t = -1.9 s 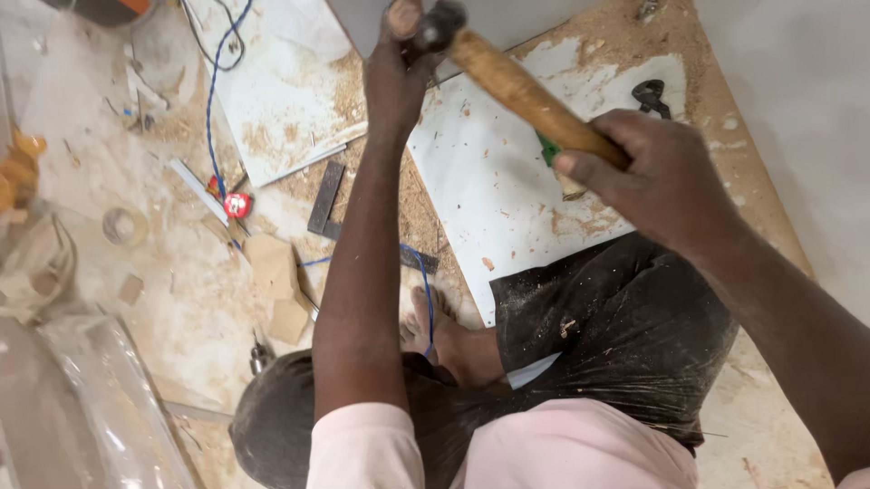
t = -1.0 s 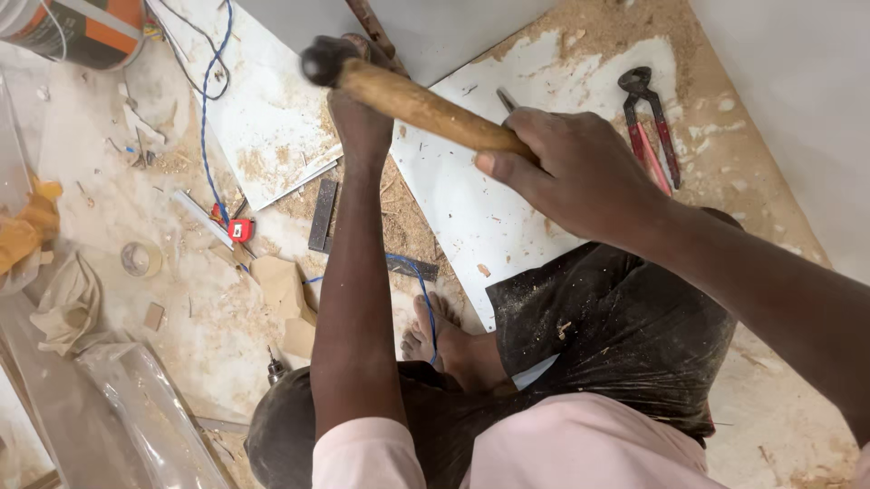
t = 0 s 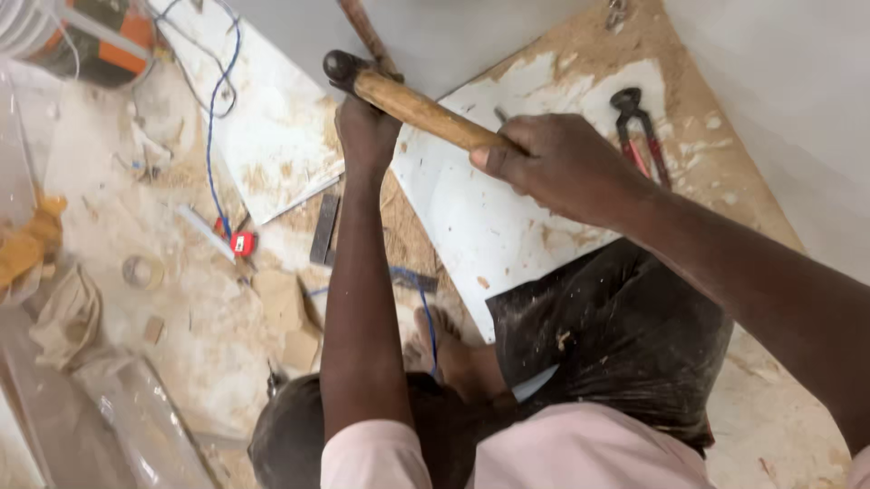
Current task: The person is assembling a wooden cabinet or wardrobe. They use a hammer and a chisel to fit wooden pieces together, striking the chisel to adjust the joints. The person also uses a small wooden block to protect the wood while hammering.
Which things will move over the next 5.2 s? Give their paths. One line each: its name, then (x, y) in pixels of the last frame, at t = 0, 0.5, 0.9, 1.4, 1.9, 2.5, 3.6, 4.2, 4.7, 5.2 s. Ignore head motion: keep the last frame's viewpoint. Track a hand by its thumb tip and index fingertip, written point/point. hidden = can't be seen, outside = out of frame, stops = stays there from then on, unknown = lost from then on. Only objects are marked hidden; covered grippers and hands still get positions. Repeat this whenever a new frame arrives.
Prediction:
ball-peen hammer with wooden handle: (451, 126) (458, 138) (460, 143) (452, 143) (434, 129) (439, 129) (436, 145) (437, 148) (431, 142) (433, 125)
wide chisel with dark brown handle: (354, 81) (340, 96) (337, 92) (335, 92) (347, 62) hidden (348, 76) (354, 78) (364, 78) hidden
left hand: (400, 96)/(391, 83) (384, 99)/(373, 83) (380, 99)/(365, 76) (386, 99)/(374, 80) (377, 74)/(353, 54) (392, 99)/(384, 92) (383, 87)/(374, 76) (386, 94)/(384, 88) (387, 79)/(388, 84) (392, 94)/(385, 89)
right hand: (485, 159)/(507, 180) (492, 176)/(518, 191) (495, 180)/(522, 197) (487, 178)/(513, 195) (466, 167)/(491, 179) (479, 169)/(504, 188) (467, 179)/(497, 195) (472, 181)/(501, 197) (472, 178)/(501, 195) (469, 159)/(503, 180)

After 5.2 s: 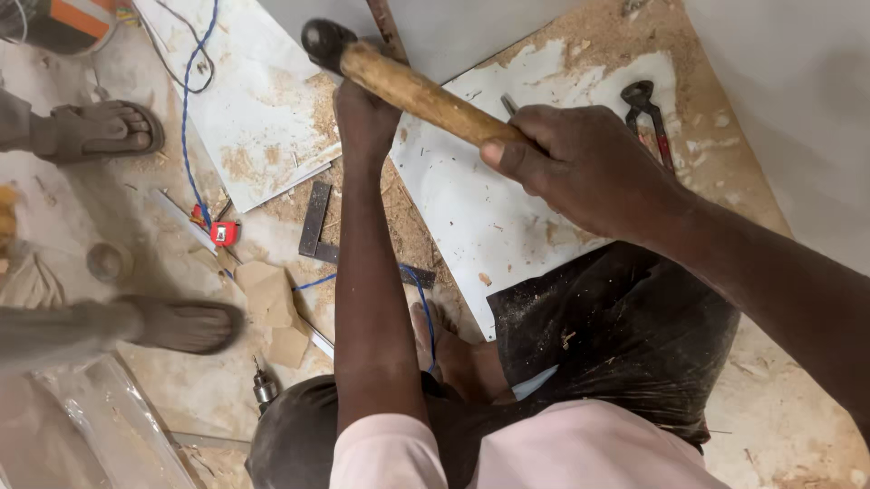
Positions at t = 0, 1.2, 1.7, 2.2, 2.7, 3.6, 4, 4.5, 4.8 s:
ball-peen hammer with wooden handle: (455, 115) (487, 107) (477, 126) (456, 125) (468, 112) (458, 122) (459, 116) (457, 115) (459, 125)
wide chisel with dark brown handle: hidden (371, 67) (357, 85) (363, 80) (367, 80) (374, 81) (391, 46) (385, 42) (386, 51)
left hand: (400, 83)/(394, 77) (394, 75)/(383, 66) (393, 88)/(385, 76) (404, 85)/(396, 63) (413, 82)/(401, 73) (405, 81)/(397, 69) (412, 75)/(408, 67) stops
right hand: (493, 152)/(523, 176) (514, 140)/(528, 180) (505, 158)/(525, 193) (495, 163)/(525, 190) (493, 143)/(521, 171) (495, 164)/(526, 192) (490, 148)/(517, 171) (490, 156)/(525, 186) (488, 155)/(518, 186)

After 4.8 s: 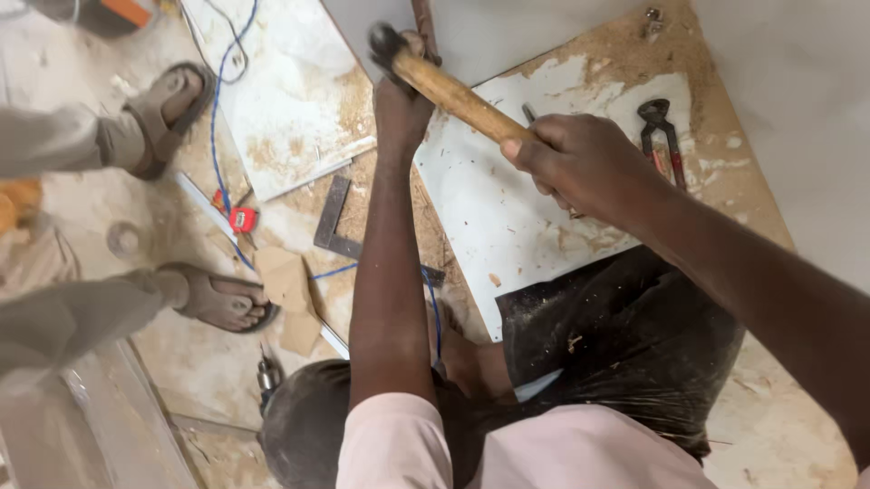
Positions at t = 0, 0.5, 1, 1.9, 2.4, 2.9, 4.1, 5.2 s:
ball-peen hammer with wooden handle: (485, 120) (527, 117) (534, 121) (500, 123) (489, 122) (483, 117) (478, 89) (489, 109)
wide chisel with dark brown handle: (413, 52) (408, 78) (400, 69) (426, 51) (416, 49) hidden (411, 57) (397, 60)
left hand: (435, 81)/(429, 72) (422, 88)/(409, 46) (418, 75)/(411, 52) (440, 71)/(436, 56) (428, 77)/(430, 79) (431, 78)/(424, 61) (429, 64)/(420, 51) (427, 75)/(417, 64)
right hand: (511, 149)/(537, 181) (551, 146)/(562, 192) (563, 154)/(565, 191) (531, 160)/(560, 199) (519, 157)/(544, 188) (515, 144)/(539, 171) (513, 116)/(535, 161) (518, 137)/(542, 175)

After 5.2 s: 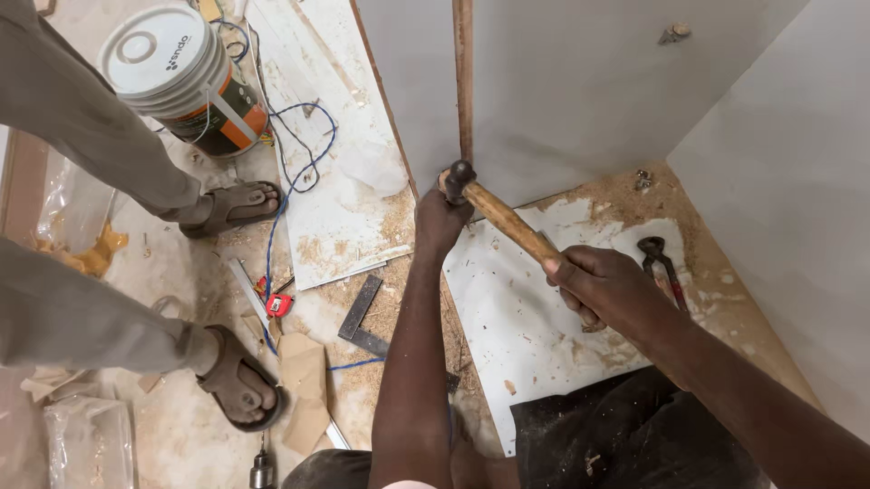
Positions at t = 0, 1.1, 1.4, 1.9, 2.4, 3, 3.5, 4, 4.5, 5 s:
ball-peen hammer with wooden handle: (523, 236) (523, 235) (579, 262) (781, 388) (731, 410) (717, 392) (713, 386) (706, 381) (642, 360) (583, 318)
wide chisel with dark brown handle: (450, 187) (458, 196) (484, 214) (591, 321) (621, 322) (614, 308) stops
narrow chisel with green collar and pale handle: (586, 321) (586, 321) (586, 321) (586, 321) (586, 321) (549, 330) (483, 242) (479, 238) (472, 228) (458, 227)
left hand: (472, 201)/(464, 192) (479, 198)/(470, 187) (495, 223)/(487, 197) (617, 345)/(619, 334) (626, 350)/(635, 344) (562, 334)/(575, 329) (494, 219)/(478, 191) (496, 230)/(482, 214) (489, 210)/(466, 194) (476, 210)/(470, 195)
right hand: (545, 261)/(562, 296) (540, 254)/(548, 283) (596, 283)/(600, 317) (763, 400)/(752, 415) (723, 415)/(709, 423) (708, 390)/(697, 404) (701, 383)/(691, 394) (689, 381)/(683, 395) (631, 367)/(634, 387) (570, 331)/(584, 357)

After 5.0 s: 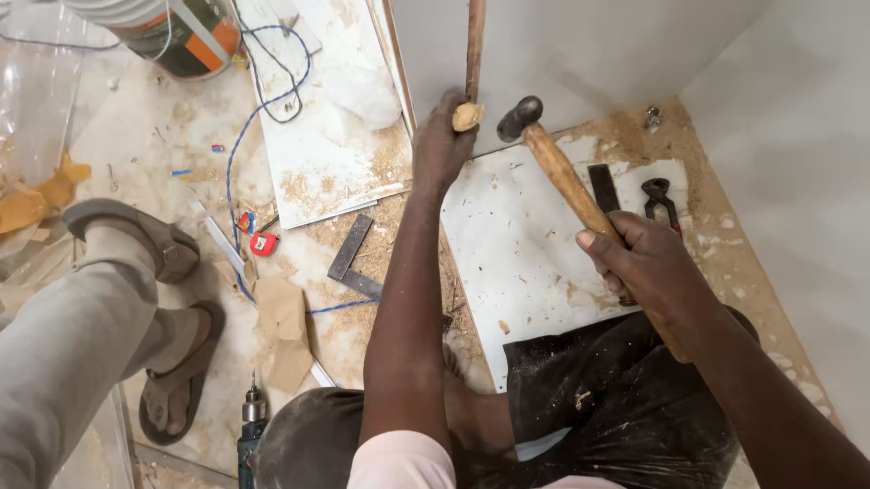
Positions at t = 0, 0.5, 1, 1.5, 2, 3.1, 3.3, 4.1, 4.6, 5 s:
ball-peen hammer with wooden handle: (593, 220) (577, 212) (574, 227) (530, 281) (533, 273) (545, 276) (546, 276) (541, 257) (553, 241) (549, 218)
narrow chisel with green collar and pale handle: (465, 120) (461, 135) (461, 142) (481, 155) (484, 157) (492, 170) (488, 168) (519, 144) (479, 163) (496, 138)
left hand: (476, 122)/(469, 104) (472, 134)/(466, 115) (473, 143)/(460, 129) (468, 168)/(474, 146) (466, 176)/(465, 156) (468, 186)/(465, 171) (467, 183)/(463, 173) (454, 188)/(471, 156) (456, 176)/(457, 159) (472, 149)/(475, 128)
right hand: (579, 234)/(592, 260) (569, 231)/(586, 258) (569, 246)/(580, 266) (533, 298)/(550, 281) (531, 289)/(551, 271) (549, 293)/(568, 273) (552, 297)/(570, 269) (549, 261)/(568, 251) (547, 258)/(573, 249) (548, 230)/(568, 228)

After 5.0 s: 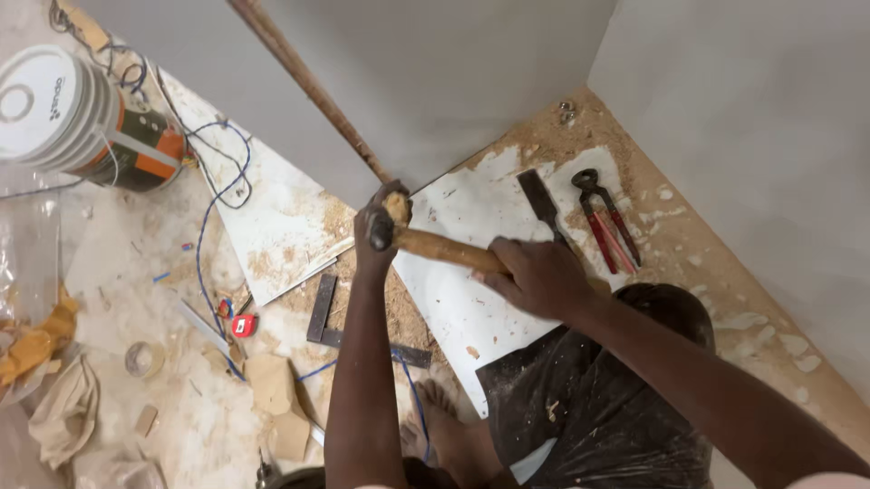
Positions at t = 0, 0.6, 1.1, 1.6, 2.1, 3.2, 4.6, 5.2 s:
ball-peen hammer with wooden handle: (478, 258) (490, 232) (537, 284) (530, 255) (550, 248) (579, 251) (582, 252) (555, 253)
narrow chisel with green collar and pale handle: (398, 205) (391, 199) (432, 235) (425, 215) (425, 206) (420, 211) stops
left hand: (403, 202)/(401, 182) (408, 195)/(401, 184) (450, 247)/(449, 231) (445, 235)/(436, 210) (437, 217)/(430, 195) (439, 215)/(425, 204) (439, 222)/(427, 211) (440, 225)/(429, 209)
right hand: (478, 270)/(499, 262) (496, 256)/(520, 252) (544, 303)/(557, 277) (542, 283)/(563, 262) (544, 263)/(558, 247) (579, 259)/(573, 235) (579, 247)/(572, 228) (564, 259)/(564, 234)

